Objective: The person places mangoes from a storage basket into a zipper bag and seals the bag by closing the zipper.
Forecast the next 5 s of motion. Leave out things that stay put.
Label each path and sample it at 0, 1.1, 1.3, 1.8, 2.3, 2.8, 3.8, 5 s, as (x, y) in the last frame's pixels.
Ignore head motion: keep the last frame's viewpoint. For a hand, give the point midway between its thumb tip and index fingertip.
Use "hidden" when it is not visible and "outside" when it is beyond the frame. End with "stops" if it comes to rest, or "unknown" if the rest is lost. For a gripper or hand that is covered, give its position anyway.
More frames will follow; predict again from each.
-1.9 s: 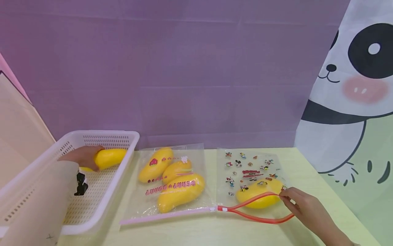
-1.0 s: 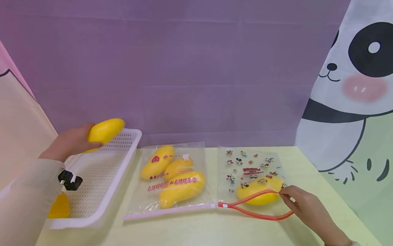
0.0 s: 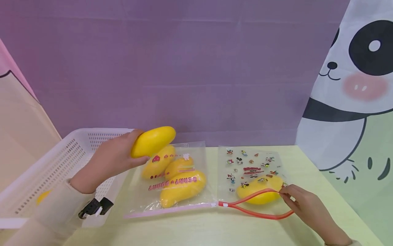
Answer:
long yellow mango: (152, 142) (197, 179) (206, 188) (228, 205) (249, 219) (256, 218) (269, 219) (268, 216)
left hand: (143, 146) (185, 181) (193, 189) (215, 205) (235, 215) (244, 216) (259, 222) (262, 218)

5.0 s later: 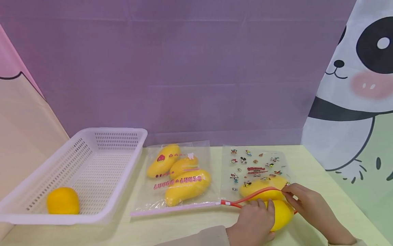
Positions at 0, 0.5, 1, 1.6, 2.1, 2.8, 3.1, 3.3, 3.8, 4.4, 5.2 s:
long yellow mango: (273, 215) (273, 213) (274, 208) (271, 203) (269, 197) (266, 190) (265, 187) (265, 186) (264, 182) (264, 181) (265, 185)
curved yellow mango: (264, 189) (264, 189) (263, 185) (262, 181) (262, 176) (260, 172) (260, 169) (260, 168) (259, 166) stops
left hand: (267, 218) (268, 216) (267, 211) (266, 203) (266, 198) (265, 193) (261, 188) (262, 185) (259, 184) (258, 184) (265, 194)

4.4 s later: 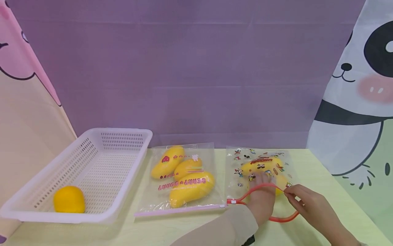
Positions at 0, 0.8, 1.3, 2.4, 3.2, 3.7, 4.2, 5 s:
left hand: (262, 187) (270, 197) (269, 213) (223, 212) (174, 195) (144, 179) (123, 176) (98, 177)

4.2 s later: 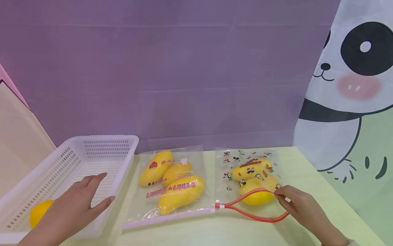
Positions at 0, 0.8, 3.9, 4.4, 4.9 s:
left hand: (108, 185) (81, 189) unknown

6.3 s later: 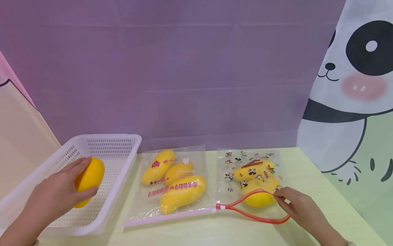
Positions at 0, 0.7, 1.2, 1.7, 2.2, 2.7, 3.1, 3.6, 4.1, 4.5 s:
plump yellow mango: (88, 182) (109, 185) (123, 188) (143, 194) (163, 201) (181, 206) (196, 211) (216, 218) (241, 224) (253, 223)
left hand: (93, 172) (112, 175) (127, 180) (145, 188) (164, 196) (180, 203) (196, 208) (218, 216) (239, 227) (253, 227)

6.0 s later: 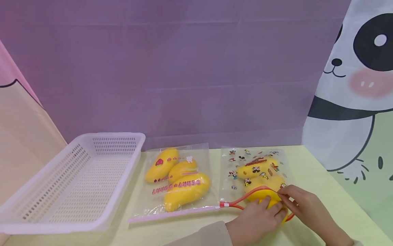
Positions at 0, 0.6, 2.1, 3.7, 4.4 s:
long yellow mango: (265, 188) (263, 183) (257, 171) stops
plump yellow mango: (269, 213) (266, 204) (262, 189) hidden (262, 189)
curved yellow mango: (258, 167) (258, 165) (251, 155) stops
left hand: (272, 212) (273, 209) (267, 201) unknown

